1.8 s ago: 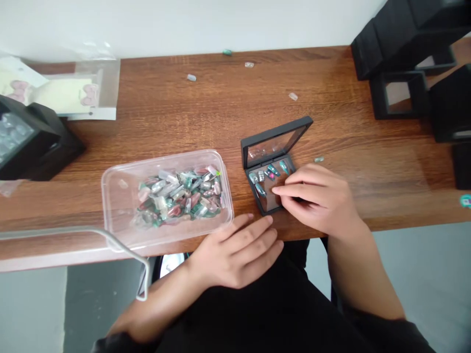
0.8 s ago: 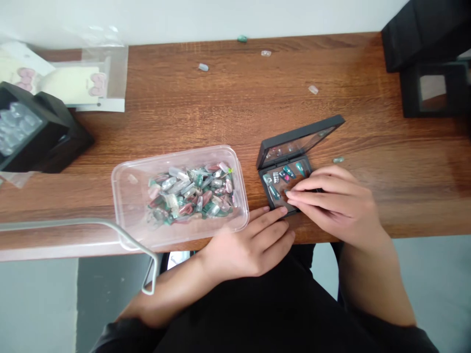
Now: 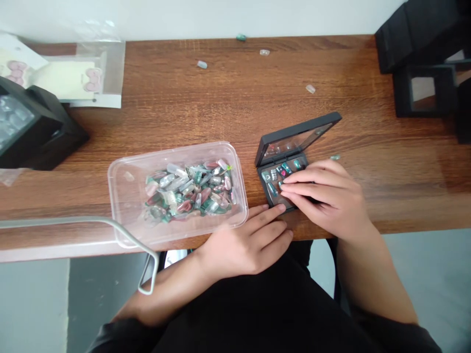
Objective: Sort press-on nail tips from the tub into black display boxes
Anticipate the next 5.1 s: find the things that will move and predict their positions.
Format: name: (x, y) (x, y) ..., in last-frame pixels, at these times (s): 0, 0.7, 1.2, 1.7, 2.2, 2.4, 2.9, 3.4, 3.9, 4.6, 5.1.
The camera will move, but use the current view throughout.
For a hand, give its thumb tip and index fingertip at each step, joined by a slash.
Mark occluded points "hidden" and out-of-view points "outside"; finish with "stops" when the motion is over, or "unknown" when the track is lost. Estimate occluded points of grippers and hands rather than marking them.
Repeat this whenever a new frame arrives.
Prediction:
clear plastic tub of nail tips: (178, 193) (178, 193) (178, 193) (178, 193) (192, 193) (193, 194) (188, 191) (199, 194) (200, 193) (201, 191) (193, 187)
left hand: (282, 241)/(291, 234) (282, 239)/(291, 234) (184, 248)/(192, 236) (222, 197)/(219, 171) (235, 207)/(227, 193) (229, 199)/(218, 191) (200, 180)/(203, 182) (235, 209)/(225, 206) (227, 203)/(229, 202) (230, 199)/(229, 200) (216, 206)/(214, 216)
right hand: (288, 191)/(285, 192) (286, 192)/(283, 192) (297, 193)/(292, 190) (295, 194)/(285, 189) (299, 191)/(289, 182) (300, 192)/(292, 184) (299, 190)/(289, 182) (298, 190)/(291, 184) (297, 191)/(292, 187) (296, 192)/(291, 186) (300, 189)/(297, 187)

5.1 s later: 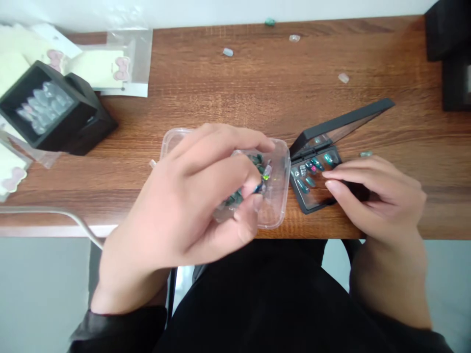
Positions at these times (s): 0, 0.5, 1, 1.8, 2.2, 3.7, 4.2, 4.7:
clear plastic tub of nail tips: (224, 179) (224, 179) (224, 179) (224, 179) (224, 179) (224, 179) (217, 173) (200, 178)
dark teal decorated nail tip: (258, 186) (407, 316) (379, 266) (357, 256) (346, 175) (315, 178) hidden hidden
left hand: (253, 192)/(250, 203) outside/(403, 352) (391, 302)/(362, 284) (372, 252)/(328, 263) (363, 306)/(332, 293) (241, 314)/(240, 311) (200, 208)/(182, 204) (195, 209)/(179, 207)
right hand: (326, 184)/(325, 181) (410, 314)/(468, 256) (359, 273)/(382, 246) (359, 263)/(347, 250) (340, 184)/(342, 184) (326, 192)/(323, 178) (301, 200)/(289, 191) (218, 183)/(206, 181)

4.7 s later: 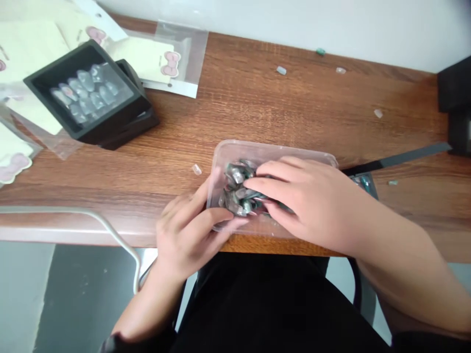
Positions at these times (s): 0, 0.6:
right hand: (271, 194)/(253, 190) (300, 199)/(285, 217)

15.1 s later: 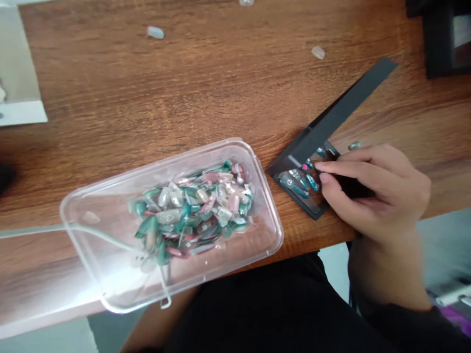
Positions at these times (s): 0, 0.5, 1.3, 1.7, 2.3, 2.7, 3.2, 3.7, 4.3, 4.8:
long dark teal nail tip: hidden hidden hidden (171, 235) hidden hidden outside (338, 158) (332, 160) (332, 165)

